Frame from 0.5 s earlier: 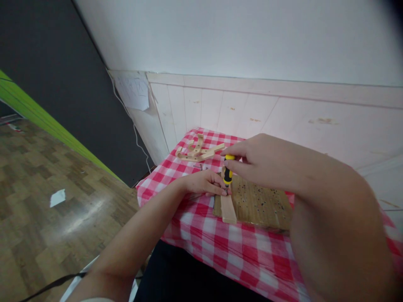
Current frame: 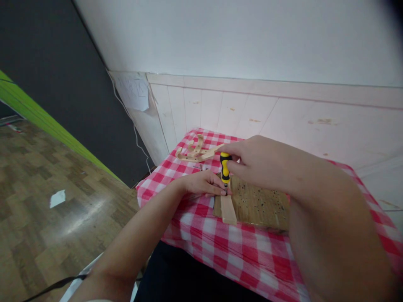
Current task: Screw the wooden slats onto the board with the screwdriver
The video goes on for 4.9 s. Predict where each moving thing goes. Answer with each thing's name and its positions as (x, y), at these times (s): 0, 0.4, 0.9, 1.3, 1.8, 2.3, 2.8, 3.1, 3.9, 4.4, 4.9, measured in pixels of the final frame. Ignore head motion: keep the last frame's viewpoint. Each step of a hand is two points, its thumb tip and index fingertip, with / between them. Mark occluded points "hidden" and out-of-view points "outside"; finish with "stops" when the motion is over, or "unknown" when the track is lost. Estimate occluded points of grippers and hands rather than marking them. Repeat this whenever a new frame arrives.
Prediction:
yellow and black screwdriver: (225, 170) (231, 171) (233, 171) (232, 172) (227, 171) (234, 173) (235, 172) (231, 174) stops
right hand: (227, 161)/(225, 166) (229, 157)/(239, 168) (233, 158)/(238, 163) (227, 157)/(239, 163) (229, 162)/(222, 161) (227, 156)/(239, 163) (233, 160)/(241, 164) (227, 163)/(230, 168) (231, 162)/(232, 172) stops

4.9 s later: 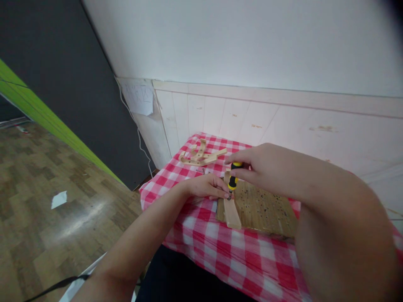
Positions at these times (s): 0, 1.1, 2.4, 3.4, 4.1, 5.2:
right hand: (234, 169)/(232, 175) (234, 170)/(230, 174) (230, 166)/(247, 174) (233, 172)/(235, 178) (232, 164)/(251, 173) (229, 162)/(245, 171)

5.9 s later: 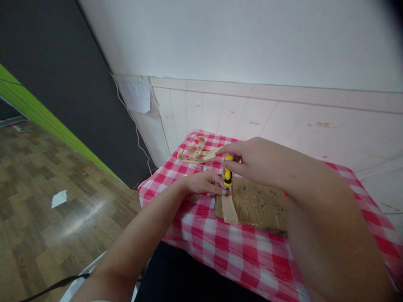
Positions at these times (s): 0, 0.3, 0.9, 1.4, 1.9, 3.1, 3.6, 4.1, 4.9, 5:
yellow and black screwdriver: (228, 173) (235, 179) (234, 176) (234, 179) (232, 177) (236, 178) (237, 182) (236, 177) (232, 177) (230, 175)
right hand: (225, 161)/(224, 165) (228, 167)/(247, 172) (226, 161)/(245, 168) (229, 164)/(244, 172) (228, 167)/(237, 176) (230, 164)/(242, 172) (228, 169)/(240, 178) (235, 172)/(241, 179) (224, 162)/(239, 169) (226, 164)/(234, 170)

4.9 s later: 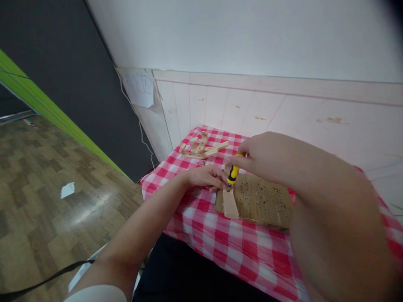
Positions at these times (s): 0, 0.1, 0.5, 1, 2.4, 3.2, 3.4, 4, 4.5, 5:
yellow and black screwdriver: (234, 172) (233, 170) (236, 175) (234, 173) hidden hidden (235, 172) (228, 164) (237, 173) (244, 143)
left hand: (228, 192)/(227, 193) (228, 192)/(227, 193) (228, 191)/(229, 191) (228, 191)/(228, 192) (231, 190)/(227, 189) (231, 185)/(227, 185) (232, 184)/(229, 188) (235, 180)/(231, 180) (220, 157)/(221, 162) (230, 170)/(231, 166)
right hand: (227, 157)/(242, 164) (228, 158)/(237, 165) (229, 160)/(254, 170) (229, 166)/(241, 171) unknown

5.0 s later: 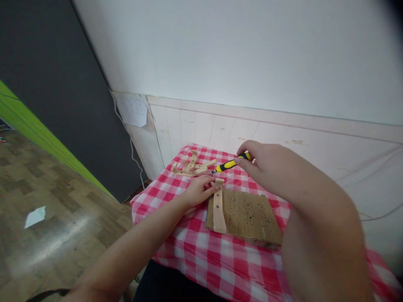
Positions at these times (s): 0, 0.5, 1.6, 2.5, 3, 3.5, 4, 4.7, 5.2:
yellow and black screwdriver: (229, 164) (230, 131) (250, 189) (250, 190) (254, 187) (257, 183) (259, 181) (257, 183) (257, 184)
curved wooden hook slat: (191, 163) (191, 163) (191, 163) (190, 162) (213, 157) (240, 190) (233, 201) stops
left hand: (220, 187)/(221, 183) (219, 185)/(220, 188) (204, 180)/(207, 180) (190, 174)/(193, 169) (202, 174)/(211, 168) (242, 218)/(241, 219) (239, 232)/(237, 222) (240, 233)/(235, 223) (240, 236)/(234, 227)
right hand: (238, 158)/(239, 160) (250, 124)/(246, 121) (254, 191)/(256, 194) (255, 192)/(255, 194) (263, 187)/(255, 182) (266, 184)/(259, 183) (264, 184)/(260, 183) stops

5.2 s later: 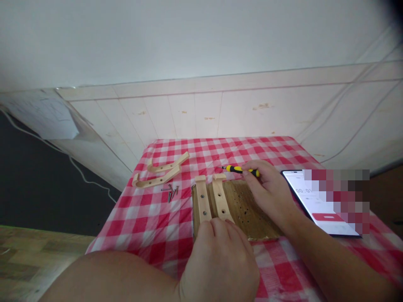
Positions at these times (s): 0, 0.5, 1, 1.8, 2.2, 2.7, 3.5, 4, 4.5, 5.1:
yellow and black screwdriver: (240, 170) (239, 170) (240, 170) (238, 167) (228, 193) (227, 199) (235, 179) (239, 170) (235, 171) (244, 172)
curved wooden hook slat: (221, 200) (221, 201) (221, 201) (226, 222) (225, 219) stops
small metal screw: hidden hidden hidden hidden hidden hidden (192, 181) (213, 180) stops
left hand: (241, 246)/(231, 235) (240, 248)/(232, 236) (238, 246)/(233, 229) (226, 197)/(211, 210) (179, 182)/(179, 182) (174, 194)/(185, 184) (189, 189)/(189, 188) (206, 185)/(208, 185) (202, 214)/(208, 212) (203, 207)/(218, 205)
right hand: (246, 172)/(242, 171) (246, 172)/(241, 171) (246, 172)/(241, 172) (248, 176)/(251, 179) (241, 200)/(243, 208) (241, 211)/(240, 215) (245, 181)/(251, 183) (250, 168)/(254, 170) (242, 169)/(236, 166) (234, 176)/(240, 187)

